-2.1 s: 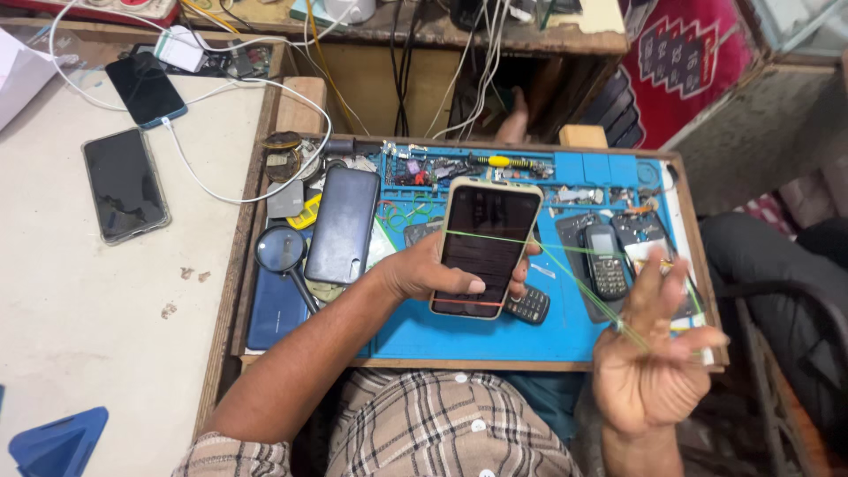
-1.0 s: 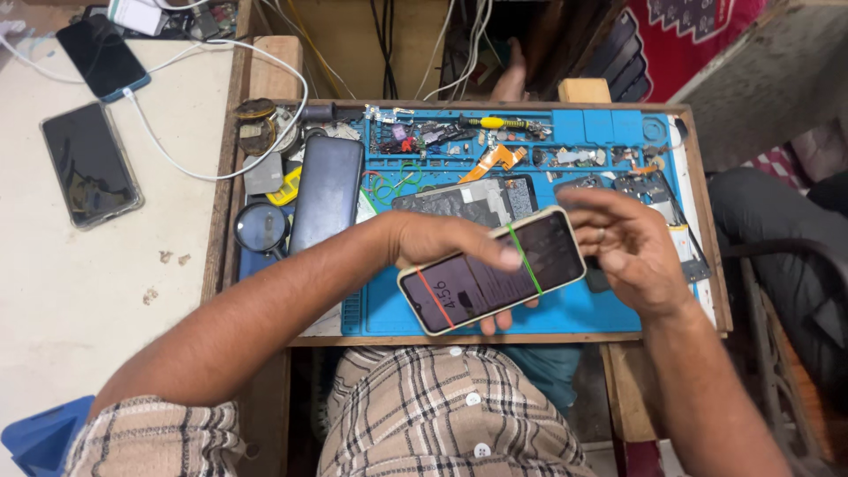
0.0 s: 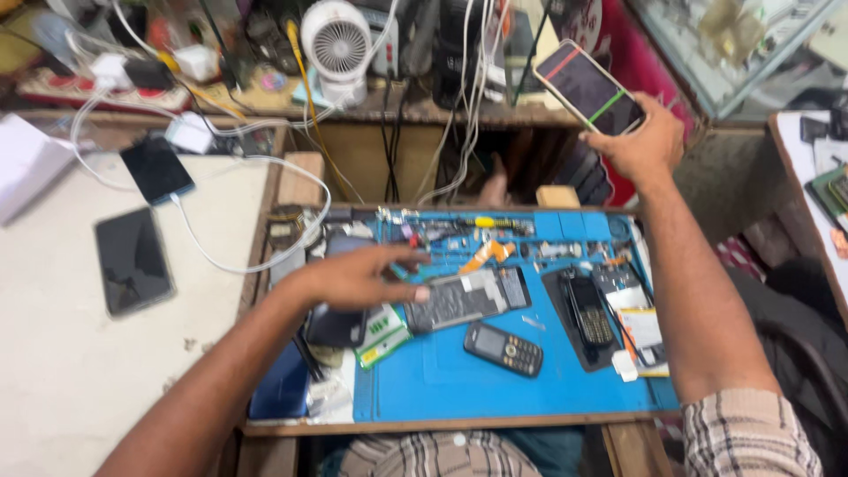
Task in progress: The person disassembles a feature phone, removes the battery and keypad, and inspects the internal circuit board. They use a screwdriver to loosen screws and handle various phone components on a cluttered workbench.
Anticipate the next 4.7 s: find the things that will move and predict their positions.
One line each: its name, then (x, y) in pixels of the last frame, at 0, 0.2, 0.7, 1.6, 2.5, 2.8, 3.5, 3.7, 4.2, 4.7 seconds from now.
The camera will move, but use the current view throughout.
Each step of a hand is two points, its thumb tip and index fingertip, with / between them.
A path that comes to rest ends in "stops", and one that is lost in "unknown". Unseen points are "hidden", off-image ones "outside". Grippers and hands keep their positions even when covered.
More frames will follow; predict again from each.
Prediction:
smartphone in cream case: (590, 90) (598, 77) (624, 13) hidden hidden hidden hidden hidden hidden hidden
black feature phone body: (504, 350) (504, 350) (504, 350) (520, 360) (533, 371) (552, 366) (543, 352) (531, 348) (501, 327) (486, 310)
white and green phone battery: hidden hidden hidden hidden hidden hidden hidden hidden (495, 326) (488, 311)
black front cover with keypad: (504, 350) (504, 350) (504, 350) (520, 360) (533, 371) (552, 366) (543, 352) (531, 348) hidden hidden
left hand: (422, 294)/(429, 259) (398, 307)/(405, 271) (392, 308)/(402, 268) (471, 332)/(472, 286) (472, 309)/(469, 281) (471, 337)/(470, 285) (485, 355)/(493, 283) (495, 356)/(501, 305) (472, 309)/(469, 281) (486, 320)/(467, 258)
right hand: (586, 135)/(626, 97) (594, 124)/(633, 93) (596, 52)/(679, 21) (505, 390)/(512, 331) (519, 383)/(525, 340) (534, 377)/(544, 332) (529, 369)/(537, 323) (522, 367)/(526, 316) (513, 328)/(493, 319) (508, 333)/(502, 315)

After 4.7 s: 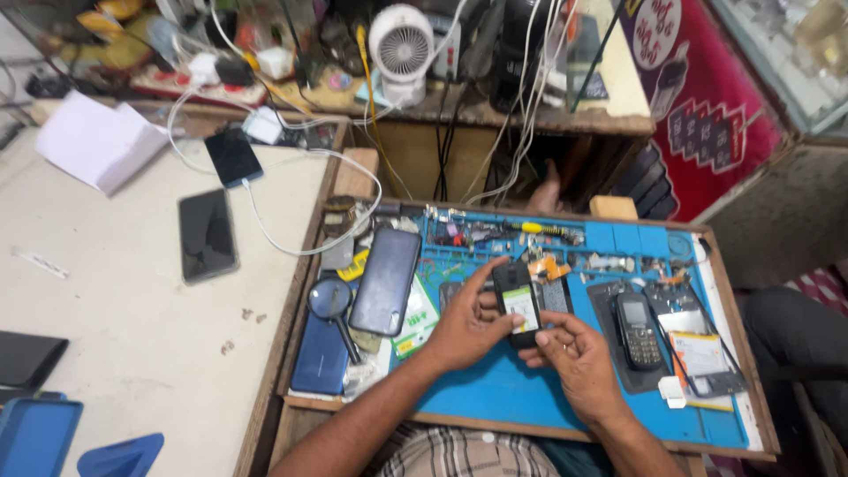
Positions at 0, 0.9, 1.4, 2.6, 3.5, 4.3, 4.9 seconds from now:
black feature phone body: (518, 303) (516, 299) (530, 318) (520, 305) (520, 299) (513, 317) (508, 311)
white and green phone battery: (521, 310) (517, 310) (529, 330) (527, 345) hidden (543, 306) (509, 325)
left hand: (518, 319)/(504, 257) (494, 279)/(521, 258) (498, 290)/(545, 284) (472, 289)/(529, 274) (504, 294)/(533, 275) (493, 290)/(528, 286) (490, 284)/(524, 277)
right hand: (540, 334)/(535, 316) (529, 350)/(543, 315) (522, 374)/(551, 310) (527, 355)/(557, 335) (520, 359)/(529, 336) (548, 310)/(548, 285) (513, 332)/(515, 301)

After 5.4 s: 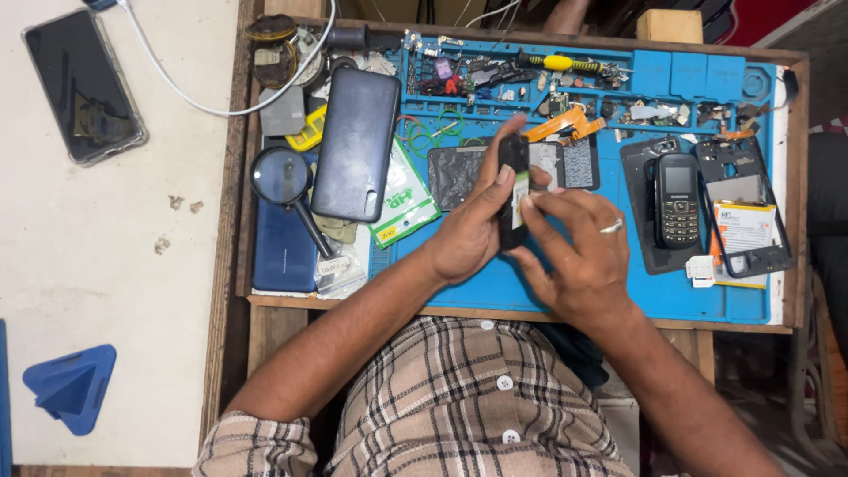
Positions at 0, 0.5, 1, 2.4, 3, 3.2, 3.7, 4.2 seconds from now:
black feature phone body: (514, 191) (540, 194) (545, 208) (557, 205) (559, 203) (560, 203) (570, 202) (558, 199)
black front cover with keypad: hidden (540, 196) (545, 208) (556, 208) (559, 206) (559, 205) (570, 204) (558, 201)
left hand: (504, 168)/(518, 120) (552, 205)/(549, 123) (560, 218)/(562, 148) (562, 266)/(571, 147) (564, 261)/(569, 140) (565, 262)/(569, 140) (573, 263)/(584, 143) (564, 257)/(572, 141)
right hand: (517, 249)/(529, 203) (565, 224)/(558, 208) (556, 220)/(562, 224) (570, 220)/(575, 222) (572, 217)/(578, 219) (572, 216)/(578, 217) (581, 212)/(592, 214) (574, 215)/(584, 214)

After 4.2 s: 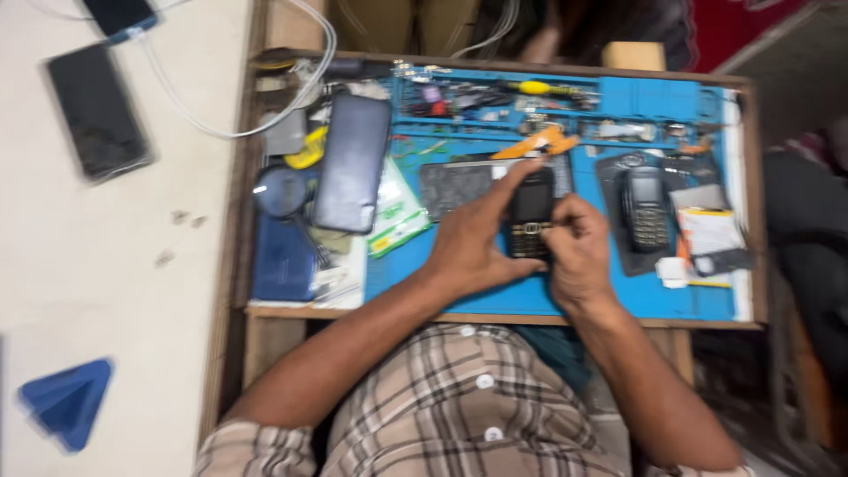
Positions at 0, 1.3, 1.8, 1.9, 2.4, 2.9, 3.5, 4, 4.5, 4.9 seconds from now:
black feature phone body: (531, 217) (530, 220) (526, 213) (535, 205) (526, 201) (505, 220) (502, 228) (478, 199) (512, 206) (503, 199)
white and green phone battery: hidden hidden hidden hidden hidden (510, 228) (498, 250) (515, 270) (523, 262) (523, 262)
black front cover with keypad: (531, 220) (533, 223) (531, 216) (540, 210) (530, 205) hidden hidden (480, 206) (519, 212) (519, 201)
left hand: (539, 269)/(535, 161) (541, 274)/(532, 160) (543, 272)/(503, 148) (530, 249)/(502, 149) (509, 212)/(506, 154) (478, 190)/(532, 183) (484, 201)/(523, 207) (480, 196)/(462, 144) (512, 223)/(493, 136) (517, 227)/(483, 132)
right hand: (549, 235)/(558, 233) (546, 235)/(549, 235) (548, 226)/(539, 219) (556, 224)/(543, 218) (542, 226)/(539, 209) (492, 276)/(539, 211) (497, 278)/(541, 246) (513, 261)/(518, 239) (538, 243)/(534, 212) (525, 250)/(527, 216)

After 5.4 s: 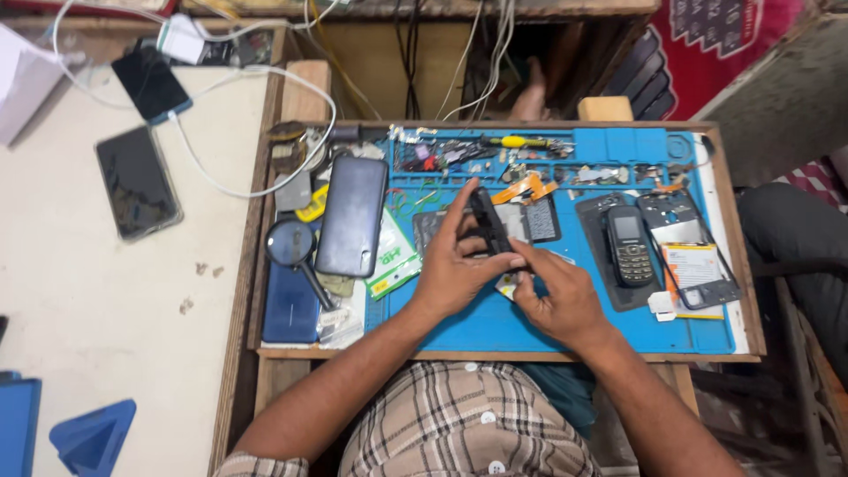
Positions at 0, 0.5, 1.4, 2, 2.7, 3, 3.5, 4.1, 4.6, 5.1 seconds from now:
black feature phone body: (492, 231) (487, 231) (506, 242) (511, 242) (508, 242) (512, 239) (516, 240) (515, 243) (513, 245) (509, 233)
black front cover with keypad: (497, 229) (514, 221) (561, 210) (534, 222) stops
green circuit board with screen: hidden (490, 231) (507, 243) (511, 243) (508, 243) (513, 240) (521, 240) (517, 243) (516, 243) (510, 234)
left hand: (516, 262)/(474, 179) (505, 265)/(478, 183) (489, 274)/(505, 186) (505, 268)/(506, 186) (501, 274)/(499, 189) (509, 266)/(500, 190) (519, 275)/(509, 191) (523, 275)/(502, 197) (517, 269)/(503, 194) (506, 249)/(483, 183)
right hand: (521, 276)/(516, 239) (550, 259)/(545, 226) (606, 236)/(600, 210) (584, 245)/(584, 220) (557, 255)/(560, 231) (513, 286)/(524, 253) (520, 277)/(529, 239) (528, 268)/(528, 240) (515, 287)/(528, 246) (525, 273)/(533, 239)

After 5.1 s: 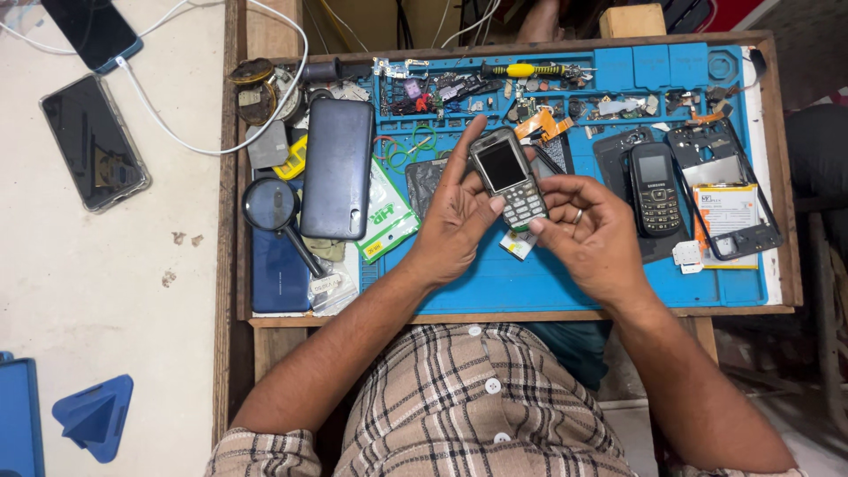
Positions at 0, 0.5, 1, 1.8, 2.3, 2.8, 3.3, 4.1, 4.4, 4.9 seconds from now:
black feature phone body: (509, 179) (507, 182) (507, 181) (517, 184) (514, 185) (515, 183) (488, 190) hidden hidden hidden
green circuit board with screen: (510, 180) (508, 183) (508, 181) (520, 184) (520, 182) (577, 157) (603, 152) (511, 197) stops
left hand: (506, 200)/(477, 119) (516, 211)/(490, 133) (513, 211)/(501, 157) (518, 214)/(509, 187) (522, 216)/(511, 186) (512, 206)/(501, 181) (485, 199)/(478, 169) (463, 172)/(528, 157) (464, 174)/(528, 161) (467, 175)/(532, 167)
right hand: (528, 225)/(538, 184) (554, 205)/(560, 184) (543, 221)/(550, 188) (533, 234)/(545, 202) (542, 227)/(559, 221) (600, 211)/(596, 169) (646, 208)/(600, 187) (559, 239)/(522, 198) (551, 243)/(528, 194) (550, 247)/(529, 200)

